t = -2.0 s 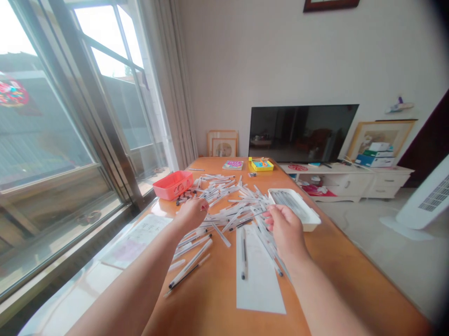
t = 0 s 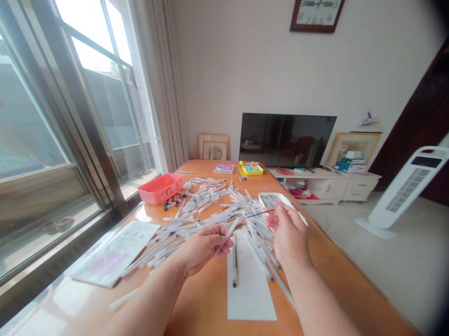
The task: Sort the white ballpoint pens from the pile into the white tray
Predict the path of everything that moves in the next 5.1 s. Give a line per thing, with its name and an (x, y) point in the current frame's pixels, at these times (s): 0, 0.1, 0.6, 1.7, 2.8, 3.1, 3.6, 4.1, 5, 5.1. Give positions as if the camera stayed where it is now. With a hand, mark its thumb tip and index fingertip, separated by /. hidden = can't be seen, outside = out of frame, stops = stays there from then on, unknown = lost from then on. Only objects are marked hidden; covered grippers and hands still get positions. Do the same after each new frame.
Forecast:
translucent white pen barrel: (229, 233) (230, 233) (231, 237) (229, 243) (229, 237) (229, 237) (231, 233) (235, 230) (227, 234) (228, 235)
thin black ink refill: (260, 213) (259, 213) (257, 218) (232, 238) hidden hidden hidden hidden hidden hidden
left hand: (230, 240)/(230, 239) (231, 242)/(231, 241) (231, 246)/(232, 245) (231, 247)/(232, 245) (228, 247)/(232, 243) (226, 232)/(230, 230) (205, 217)/(207, 215) (165, 199)/(166, 200) (178, 203)/(179, 196) (180, 202)/(181, 195)
right hand: (280, 206)/(275, 204) (281, 206)/(275, 204) (273, 206)/(269, 205) (243, 220)/(242, 225) (237, 222)/(237, 225) (244, 218)/(242, 223) (247, 217)/(247, 220) (252, 214)/(250, 217) (242, 221)/(244, 221) (242, 221)/(244, 221)

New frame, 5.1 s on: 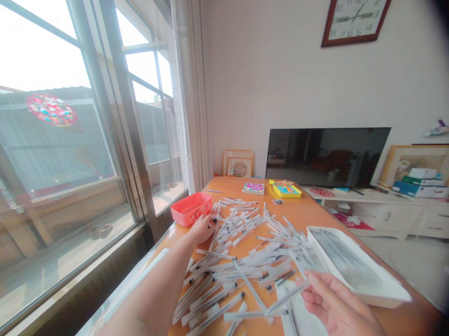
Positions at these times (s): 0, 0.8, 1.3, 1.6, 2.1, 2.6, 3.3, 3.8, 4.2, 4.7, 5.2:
translucent white pen barrel: (288, 297) (288, 297) (288, 298) (290, 297) (297, 291) (309, 283) (314, 282) (314, 281) (309, 275) (309, 277) (305, 277)
bunch of small black pen caps: hidden (214, 223) (215, 225) (215, 225) (242, 233) (281, 291) (296, 309) stops
left hand: (214, 228)/(215, 220) (218, 224)/(214, 226) (217, 225)/(215, 227) (218, 225)/(214, 229) (247, 231)/(241, 240) (287, 267)/(278, 278) (279, 258)/(278, 256) (265, 263)/(264, 260) (245, 280)/(252, 272) (260, 296)/(265, 292) (261, 297)/(264, 288)
right hand: (311, 281)/(308, 276) (312, 277)/(308, 276) (313, 274)/(309, 277) (318, 275)/(310, 275) (327, 274)/(320, 273) (341, 273)/(338, 273) (347, 272)/(341, 271) (348, 273)/(343, 273) (342, 271)/(340, 272) (342, 271)/(340, 272) (332, 272)/(330, 269)

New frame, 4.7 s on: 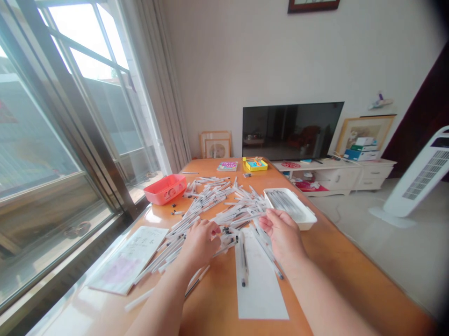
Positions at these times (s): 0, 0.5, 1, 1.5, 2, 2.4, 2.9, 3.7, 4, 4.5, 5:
translucent white pen barrel: (248, 218) (244, 219) (245, 221) (237, 226) (246, 220) (245, 221) (246, 220) (245, 219) (237, 222) (227, 228) (227, 229)
left hand: (216, 239)/(220, 236) (218, 240)/(220, 234) (209, 232)/(214, 229) (227, 233)/(230, 222) (216, 240)/(221, 237) (218, 240)/(221, 240) (222, 235)/(223, 239) (226, 226)/(223, 229) (219, 218)/(223, 222) (220, 217)/(224, 223) (220, 217)/(224, 227)
right hand: (267, 209)/(269, 211) (260, 211)/(263, 211) (261, 211)/(263, 212) (251, 215)/(252, 217) (263, 211)/(266, 212) (262, 211)/(264, 213) (263, 211)/(264, 214) (263, 210)/(264, 213) (255, 219)/(255, 221) (236, 233)/(232, 231) (236, 232)/(231, 231)

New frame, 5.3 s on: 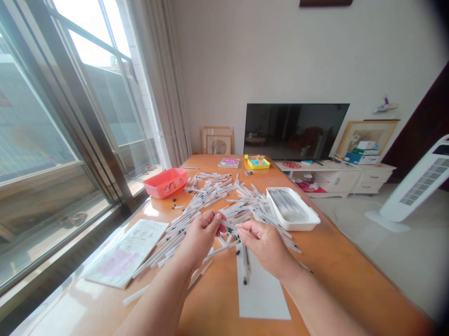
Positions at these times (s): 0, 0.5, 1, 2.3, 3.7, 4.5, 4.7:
translucent white pen barrel: (229, 225) (231, 224) (239, 226) (236, 227) (245, 221) stops
left hand: (224, 214)/(226, 224) (226, 213)/(228, 224) (225, 216)/(227, 222) (230, 221)/(231, 223) (239, 229)/(237, 236) (240, 231)/(237, 239) (240, 232)/(238, 238)
right hand: (240, 232)/(234, 229) (241, 231)/(235, 230) (251, 218)/(249, 225) (247, 244)/(246, 247) (259, 214)/(255, 212) (256, 218)/(253, 220) (255, 217)/(256, 225)

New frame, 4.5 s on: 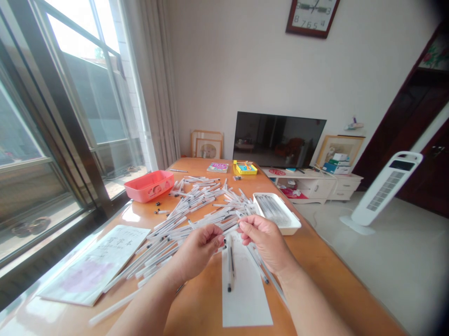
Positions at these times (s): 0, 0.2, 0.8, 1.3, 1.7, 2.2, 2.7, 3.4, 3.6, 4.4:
right hand: (242, 223)/(239, 225) (241, 223)/(242, 230) (244, 220)/(249, 240) (241, 224)/(245, 236) (245, 219)/(248, 239) (240, 224)/(245, 237) (240, 223)/(246, 236) (242, 220)/(245, 235) (241, 220)/(246, 236) (242, 220)/(238, 227)

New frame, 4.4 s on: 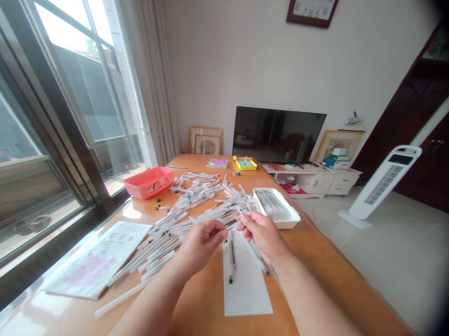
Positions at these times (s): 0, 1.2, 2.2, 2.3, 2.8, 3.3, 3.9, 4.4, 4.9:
translucent white pen barrel: (234, 225) (280, 204) (276, 188) (276, 187) hidden hidden hidden hidden hidden
left hand: (229, 232)/(226, 238) (209, 211)/(208, 213) (221, 219)/(218, 225) (219, 218)/(217, 225) (218, 217)/(217, 226) (217, 215)/(215, 223) (204, 211)/(202, 218) (199, 210)/(197, 215) (199, 211)/(197, 215)
right hand: (242, 214)/(238, 221) (286, 198)/(287, 200) unknown

